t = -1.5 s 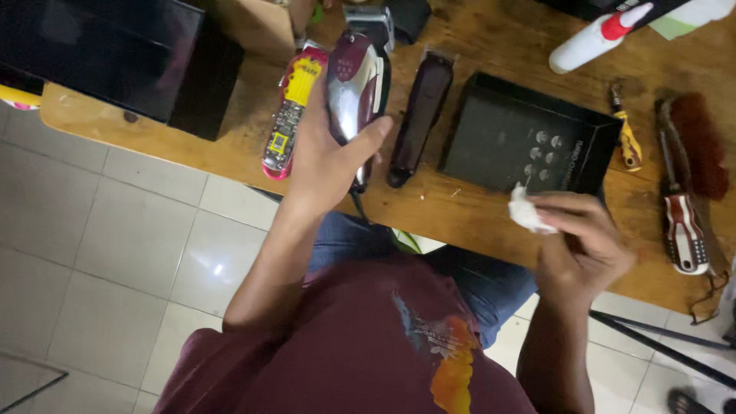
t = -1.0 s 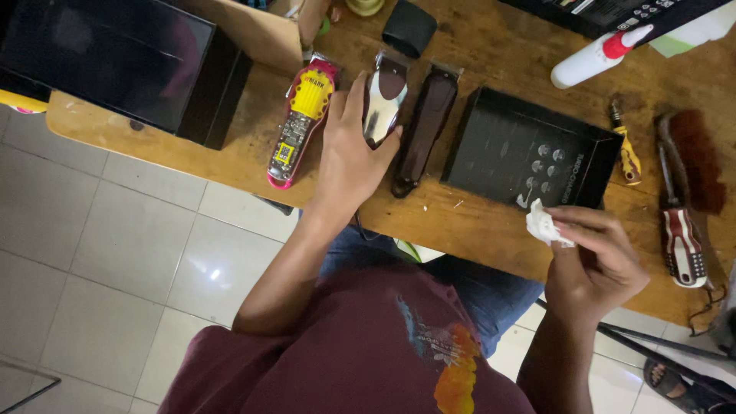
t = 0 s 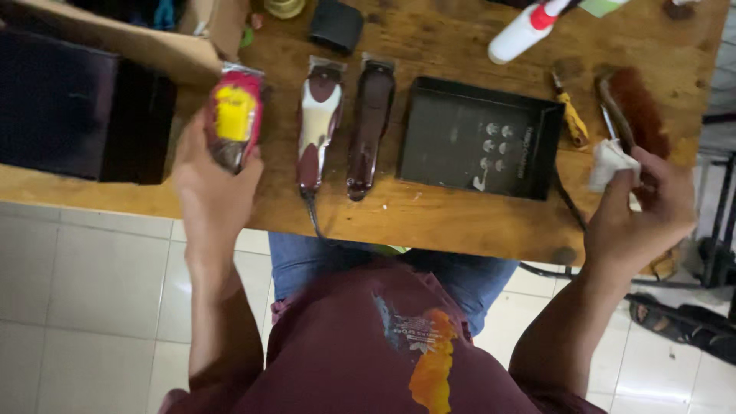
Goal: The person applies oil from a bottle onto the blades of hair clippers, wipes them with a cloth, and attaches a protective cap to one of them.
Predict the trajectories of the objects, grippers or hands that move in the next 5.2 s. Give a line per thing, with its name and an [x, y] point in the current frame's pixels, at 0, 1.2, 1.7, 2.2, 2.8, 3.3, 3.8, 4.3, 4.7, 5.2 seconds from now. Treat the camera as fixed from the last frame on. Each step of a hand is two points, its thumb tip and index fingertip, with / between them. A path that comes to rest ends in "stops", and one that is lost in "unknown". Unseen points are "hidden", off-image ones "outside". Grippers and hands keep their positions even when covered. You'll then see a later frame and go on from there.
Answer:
pink and yellow hair clipper: [233, 129] [428, 212] [456, 237] [488, 262] [492, 264] [493, 262] [495, 262] [498, 268] stops
crumpled white wiping cloth: [611, 164] [596, 199] stops
white oil bottle with red cap: [524, 31] [527, 40] [606, 99] [635, 134] [662, 130] [705, 138] outside outside outside outside
left hand: [252, 151]/[212, 109] [424, 222]/[408, 171] [457, 262]/[450, 188] [482, 306]/[491, 215] [487, 311]/[498, 210] [488, 308]/[493, 210] [491, 312]/[500, 218] [491, 311]/[498, 214] [493, 311]/[500, 216] [491, 317]/[500, 219]
right hand: [633, 176]/[633, 154] [514, 62]/[539, 28] [580, 108]/[608, 54] [629, 132]/[620, 66] [661, 132]/[635, 64] [687, 145]/[645, 102] [692, 165]/[667, 121] [705, 158]/[712, 98] outside/[726, 75] outside/[723, 72]

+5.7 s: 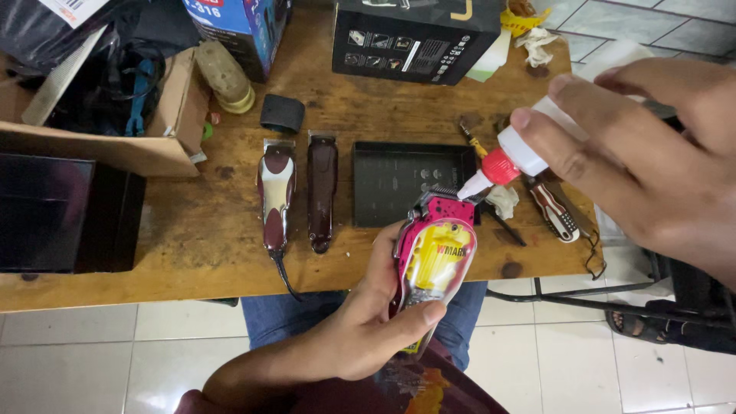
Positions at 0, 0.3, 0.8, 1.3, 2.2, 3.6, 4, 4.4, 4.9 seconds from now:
pink and yellow hair clipper: [437, 263] [442, 262] [440, 263] [438, 260] [436, 259] [372, 225] [385, 225] [411, 221] [411, 230]
crumpled white wiping cloth: [503, 200] [503, 200] [503, 200] [503, 200] [503, 200] [503, 200] [503, 200] [506, 198] [538, 185]
white oil bottle with red cap: [541, 135] [550, 133] [573, 140] [562, 135] [568, 141] [408, 89] stops
left hand: [441, 305]/[432, 225] [446, 307]/[440, 230] [444, 309]/[438, 228] [443, 306]/[439, 227] [440, 301]/[431, 223] [397, 255]/[367, 193] [415, 260]/[373, 198] [428, 261]/[387, 178] [423, 262]/[425, 188]
right hand: [575, 149]/[526, 112] [584, 147]/[533, 111] [583, 160]/[556, 110] [600, 151]/[542, 117] [569, 158]/[553, 112] [449, 105]/[454, 77] [534, 151]/[543, 136] [499, 224]/[498, 200] [532, 192]/[532, 189]

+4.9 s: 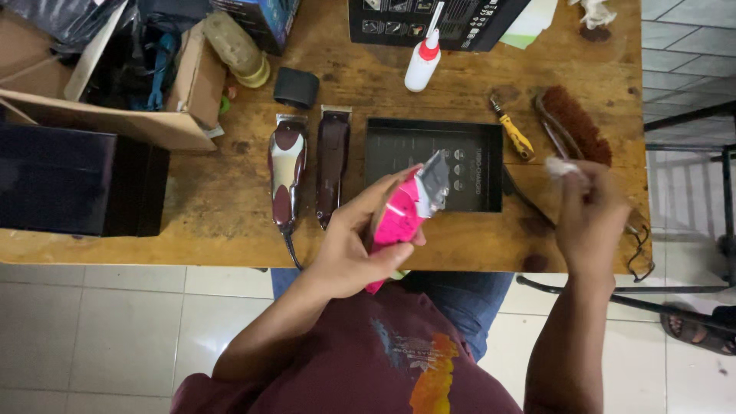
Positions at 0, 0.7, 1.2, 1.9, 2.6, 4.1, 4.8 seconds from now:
pink and yellow hair clipper: [401, 219] [407, 240] [405, 231] [395, 232] [396, 225] [403, 225] [438, 208]
crumpled white wiping cloth: [563, 170] [546, 203] [489, 231] [406, 217] [432, 190] [564, 154] [545, 194]
left hand: [413, 252]/[417, 174] [429, 284]/[436, 214] [426, 261]/[422, 191] [424, 258]/[419, 186] [422, 256]/[421, 188] [412, 240]/[416, 176] [442, 226]/[419, 172]
right hand: [561, 177]/[562, 174] [555, 210]/[561, 199] [481, 218]/[511, 202] [416, 230]/[407, 214] [446, 205]/[438, 195] [591, 168]/[580, 147] [421, 263]/[426, 205]

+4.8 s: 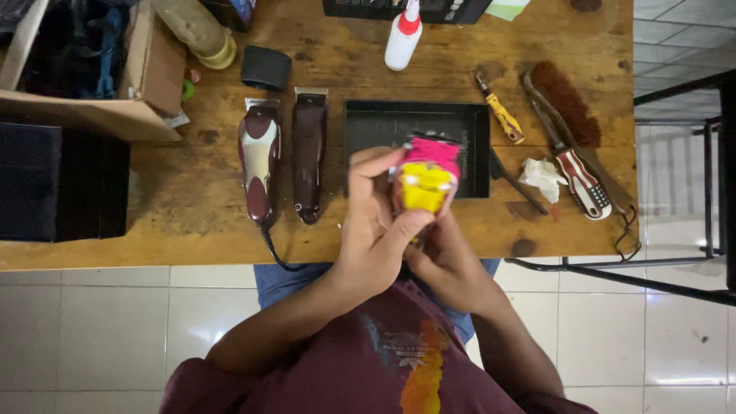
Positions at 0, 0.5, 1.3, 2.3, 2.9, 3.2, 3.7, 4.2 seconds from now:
pink and yellow hair clipper: [424, 193] [453, 195] [453, 208] [444, 204] [438, 206] [437, 205] [436, 204] [430, 206]
left hand: [429, 213]/[402, 156] [417, 192]/[409, 192] [410, 198]/[402, 193] [409, 199]/[394, 206] [403, 202]/[386, 209] [400, 203]/[383, 216] [398, 206]/[381, 213] [392, 204]/[380, 202]
right hand: [408, 251]/[412, 190] [427, 243]/[430, 219] [430, 251]/[429, 231] [420, 246]/[425, 217] [414, 249]/[419, 218] [413, 244]/[418, 213] [412, 248]/[416, 219] [407, 250]/[412, 216]

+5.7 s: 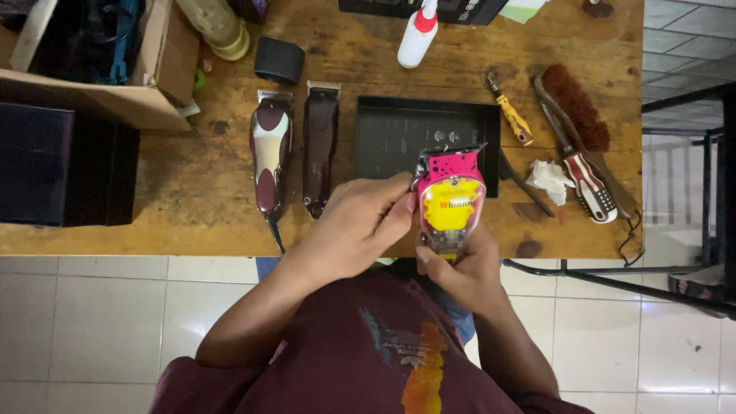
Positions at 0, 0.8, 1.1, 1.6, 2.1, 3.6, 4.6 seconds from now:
pink and yellow hair clipper: [449, 208] [446, 206] [435, 205] [438, 229] [441, 231] [439, 219] [405, 202]
small black cleaning brush: [526, 187] [526, 187] [526, 187] [524, 180] [520, 196] [584, 196] [515, 195]
left hand: [415, 199]/[405, 205] [412, 199]/[408, 197] [438, 232]/[453, 186] [437, 248]/[446, 210] [444, 252]/[449, 206] [443, 243]/[439, 195] [400, 211]/[411, 178]
right hand: [422, 253]/[427, 225] [420, 250]/[426, 221] [417, 257]/[419, 219] [530, 197]/[535, 187] [548, 215]/[540, 194] [588, 221]/[596, 192] [556, 186]/[556, 167]

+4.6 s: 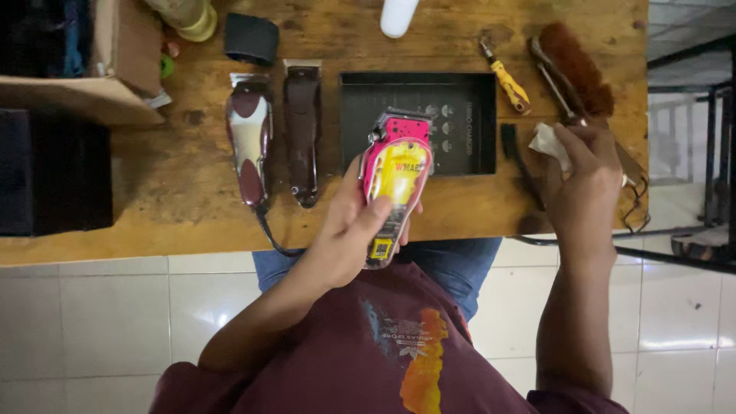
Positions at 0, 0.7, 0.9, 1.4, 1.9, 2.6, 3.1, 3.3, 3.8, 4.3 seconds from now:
pink and yellow hair clipper: [394, 187] [392, 178] [378, 158] [350, 146] [383, 160] [382, 171] [369, 160] [400, 184] [361, 157] [352, 153]
crumpled white wiping cloth: [549, 144] [392, 189] [370, 256] [362, 246] [394, 136] [391, 113] [424, 230] [462, 123] [374, 269] [363, 222]
left hand: [389, 197]/[400, 160] [345, 182]/[388, 139] [314, 185]/[373, 136] [284, 147]/[360, 125] [364, 157]/[383, 123] [344, 153]/[372, 111] [368, 163]/[361, 119] [385, 169]/[404, 139] [311, 136]/[362, 111] [337, 132]/[363, 113]
right hand: [558, 159]/[557, 138] [398, 194]/[397, 181] [380, 249]/[374, 236] [379, 242]/[366, 233] [406, 151]/[399, 145] [414, 134]/[401, 121] [432, 231]/[429, 231] [470, 133]/[467, 125] [392, 282]/[378, 268] [379, 221]/[373, 207]

